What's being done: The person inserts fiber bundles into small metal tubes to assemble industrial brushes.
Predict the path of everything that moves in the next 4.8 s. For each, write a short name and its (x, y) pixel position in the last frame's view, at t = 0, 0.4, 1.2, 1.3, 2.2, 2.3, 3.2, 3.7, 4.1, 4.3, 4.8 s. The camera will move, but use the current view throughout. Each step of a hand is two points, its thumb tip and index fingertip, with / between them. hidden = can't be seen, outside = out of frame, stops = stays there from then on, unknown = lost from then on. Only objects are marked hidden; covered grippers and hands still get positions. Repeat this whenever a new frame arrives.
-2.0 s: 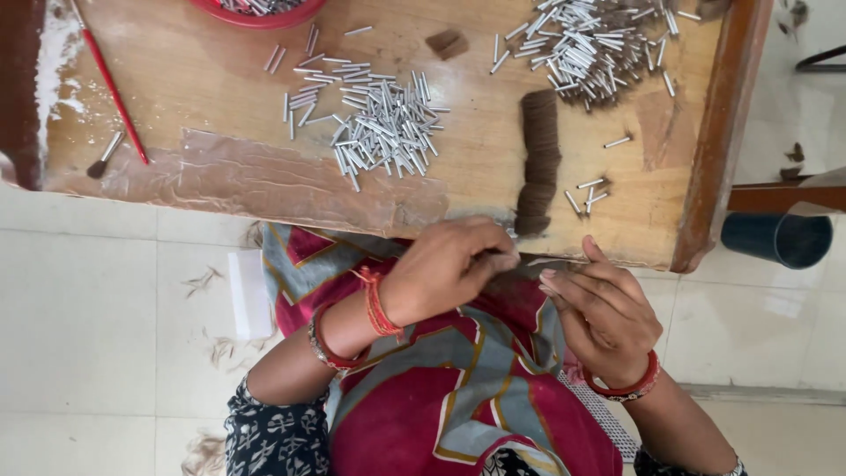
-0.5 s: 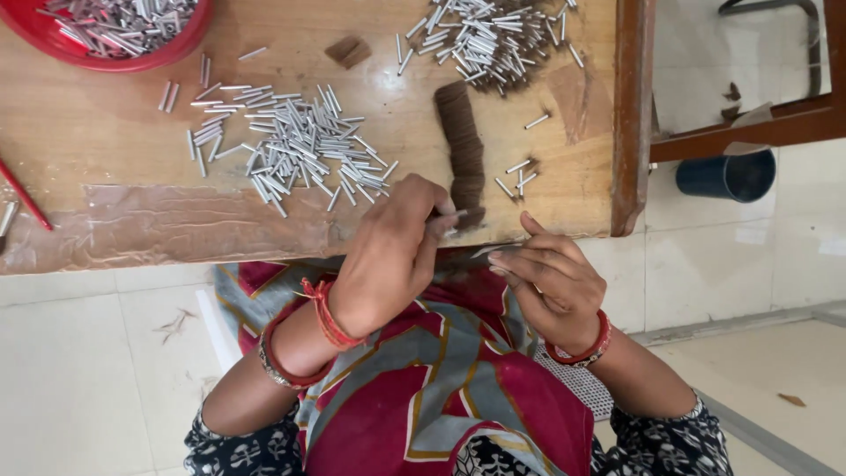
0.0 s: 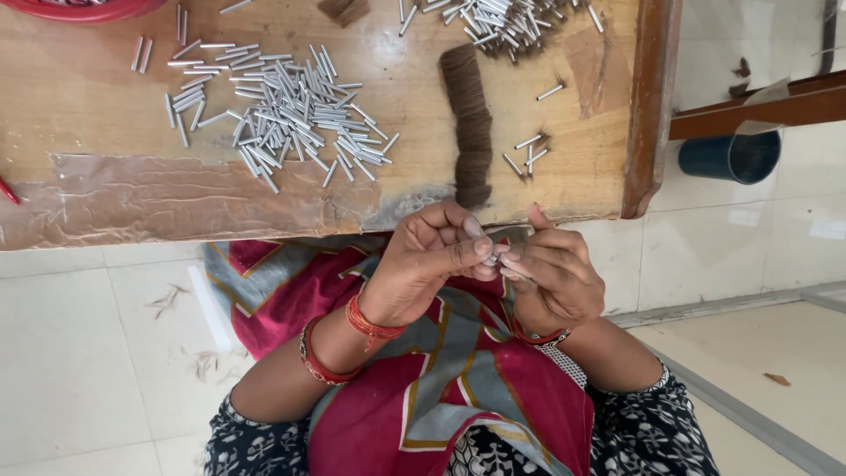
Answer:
small silver metal tube: (490, 258) (490, 260) (488, 245) (489, 244) (493, 259) (492, 261) (555, 128) stops
small brown fiber bundle: (500, 259) (498, 262) (495, 250) (495, 250) (504, 261) (503, 263) (530, 195) (549, 150) stops
left hand: (475, 244)/(475, 233) (475, 247)/(475, 237) (472, 243)/(466, 229) (473, 243)/(467, 230) (485, 246)/(481, 241) (486, 247)/(482, 243) (430, 211)/(434, 149) (486, 191)/(466, 134) (470, 194)/(478, 180) (475, 201)/(479, 166) (479, 208)/(485, 166)
right hand: (507, 259)/(508, 253) (499, 257)/(502, 249) (500, 260)/(497, 234) (500, 258)/(495, 236) (508, 259)/(502, 242) (509, 258)/(502, 247) (533, 199)/(557, 146) (516, 243)/(522, 174) (519, 232)/(491, 218) (515, 239)/(493, 225) (500, 231)/(495, 226)

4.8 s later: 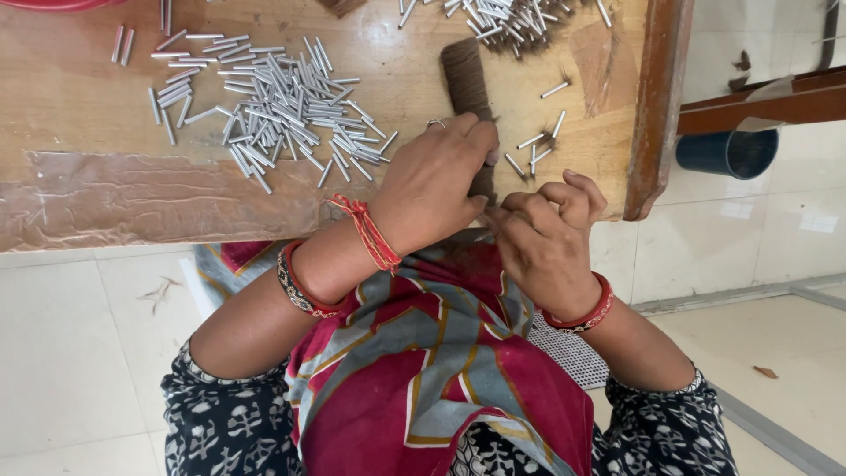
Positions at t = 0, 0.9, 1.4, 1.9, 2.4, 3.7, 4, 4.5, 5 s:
small silver metal tube: (389, 141) (389, 141) (389, 141) (389, 141) hidden (489, 242) (492, 245) (492, 250) (522, 163)
small brown fiber bundle: (486, 212) (469, 216) (484, 240) (487, 247) (492, 245) (498, 247) (504, 251) (501, 256) hidden
left hand: (476, 198)/(483, 154) (455, 198)/(444, 175) (472, 244)/(469, 237) (477, 249)/(474, 244) (404, 148)/(404, 136) (471, 233)/(467, 220) (474, 240)/(469, 226) (479, 246)/(474, 235) (459, 212)/(462, 171)
right hand: (497, 222)/(492, 217) (489, 230)/(480, 216) (496, 250)/(493, 242) (505, 258)/(496, 242) (514, 250)/(507, 238) (508, 245)/(503, 228) (493, 259)/(504, 218) (510, 262)/(502, 238) (530, 206)/(518, 189)

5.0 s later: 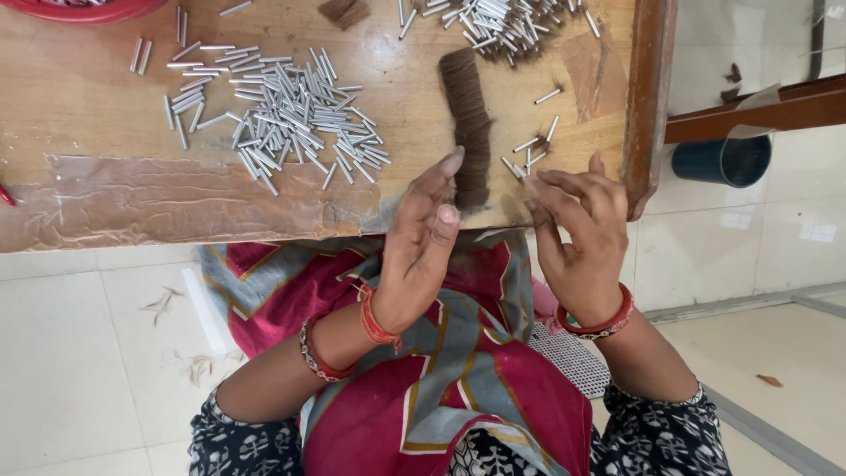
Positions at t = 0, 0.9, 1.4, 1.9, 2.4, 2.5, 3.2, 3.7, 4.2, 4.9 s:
small brown fiber bundle: hidden (484, 206) (480, 223) (469, 229) (481, 239) (483, 250) (489, 251) (501, 260) (504, 268) (501, 258)
left hand: (458, 219)/(462, 179) (476, 198)/(477, 184) (475, 189)/(474, 172) (449, 223)/(437, 209) (475, 251)/(468, 243) (481, 255)/(471, 252) (355, 141)/(358, 140) (481, 252)/(480, 235) (482, 256)/(478, 243) (476, 248)/(472, 238)
right hand: (529, 214)/(516, 197) (500, 223)/(489, 214) (491, 238)/(485, 226) (484, 241)/(481, 229) (491, 261)/(491, 242) (490, 267)/(490, 237) (514, 254)/(505, 240) (518, 263)/(512, 255) (509, 269)/(511, 257) (508, 263)/(497, 237)

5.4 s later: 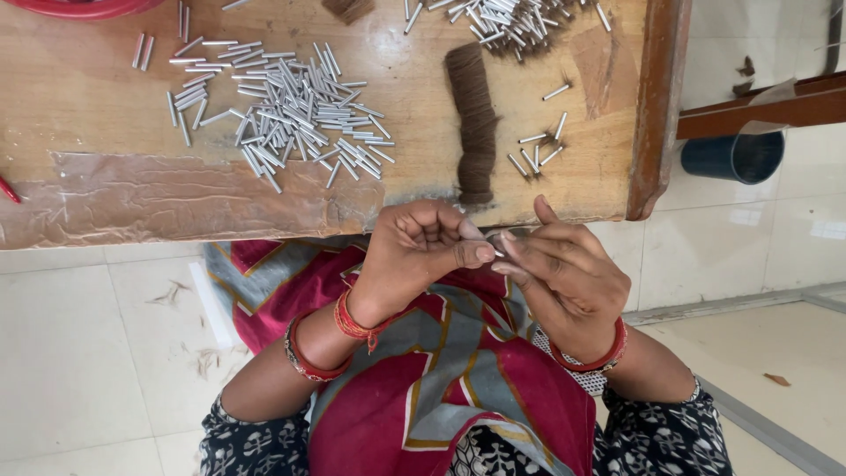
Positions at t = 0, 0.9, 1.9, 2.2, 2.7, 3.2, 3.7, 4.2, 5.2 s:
small silver metal tube: (497, 253) (532, 167) stops
small brown fiber bundle: hidden hidden (487, 211) (487, 218) (482, 216) (480, 219) (471, 231) (479, 244) (478, 258)
left hand: (480, 251)/(474, 242) (438, 206)/(456, 164) (485, 199)/(485, 181) (479, 190)/(482, 169) (455, 278)/(460, 204) (427, 250)/(434, 194) (446, 232)/(442, 219) (470, 255)/(469, 246) (366, 187)/(352, 175)
right hand: (507, 264)/(505, 241) (542, 209)/(530, 189) (499, 227)/(495, 215) (504, 236)/(497, 225) (510, 257)/(528, 181) (506, 232)/(493, 205) (490, 237)/(485, 228) (493, 262)/(489, 244) (506, 262)/(494, 253)

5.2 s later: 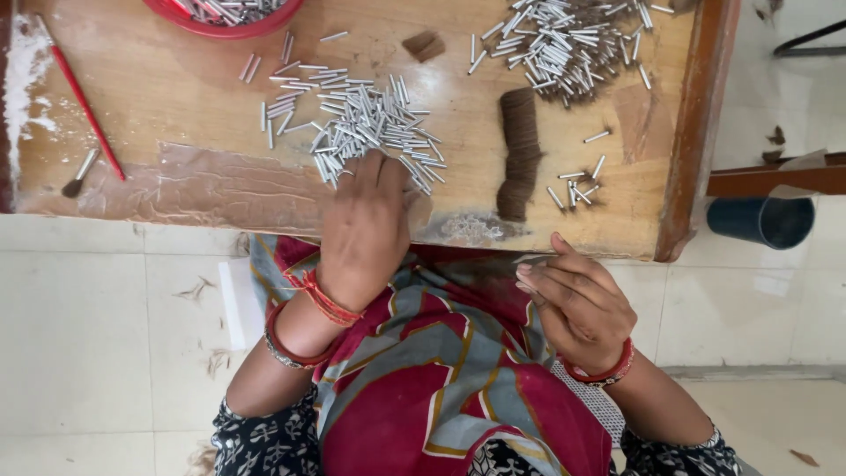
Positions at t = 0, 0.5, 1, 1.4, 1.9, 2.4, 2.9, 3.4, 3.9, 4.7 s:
small silver metal tube: hidden (522, 285) (520, 286) (520, 266) (518, 266) (520, 273) (508, 266) (516, 278) (516, 271) hidden
small brown fiber bundle: (510, 271) (534, 284) (534, 286) (532, 271) (530, 271) (532, 275) (528, 269) hidden hidden hidden
left hand: (411, 197)/(401, 184) (511, 268)/(509, 257) (510, 269)/(508, 259) (501, 256)/(495, 238) (503, 262)/(498, 247) (508, 266)/(501, 258) (495, 261)/(489, 251) (505, 268)/(499, 263) (505, 264)/(499, 259) (506, 212)/(497, 145)
right hand: (534, 280)/(525, 269) (542, 288)/(542, 277) (531, 279)/(538, 272) (538, 273)/(535, 256) (530, 286)/(533, 256) (529, 283)/(529, 251) (539, 280)/(544, 268) (536, 284)/(527, 268) (534, 276)/(525, 260) (546, 245)/(584, 172)

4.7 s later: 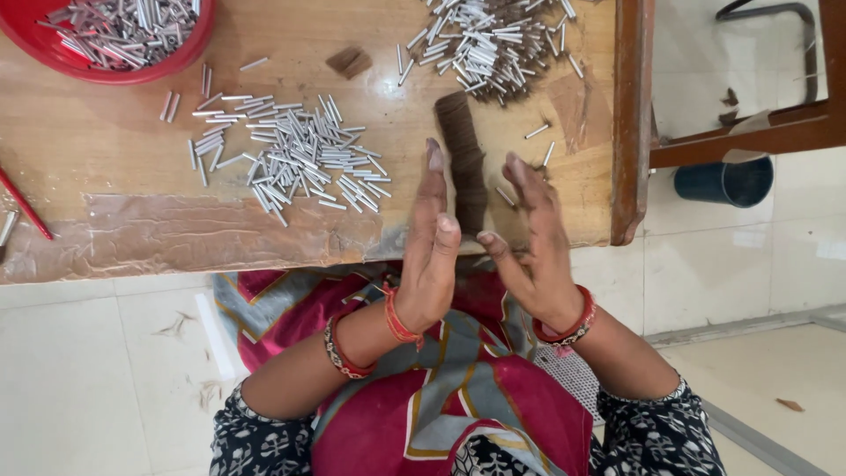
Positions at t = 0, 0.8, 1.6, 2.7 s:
left hand: (446, 219)/(435, 153) (445, 264)/(443, 188) (475, 214)/(483, 117) (474, 212)/(489, 121)
right hand: (494, 245)/(522, 169) (536, 283)/(522, 191) (516, 249)/(485, 232) (486, 257)/(481, 242)

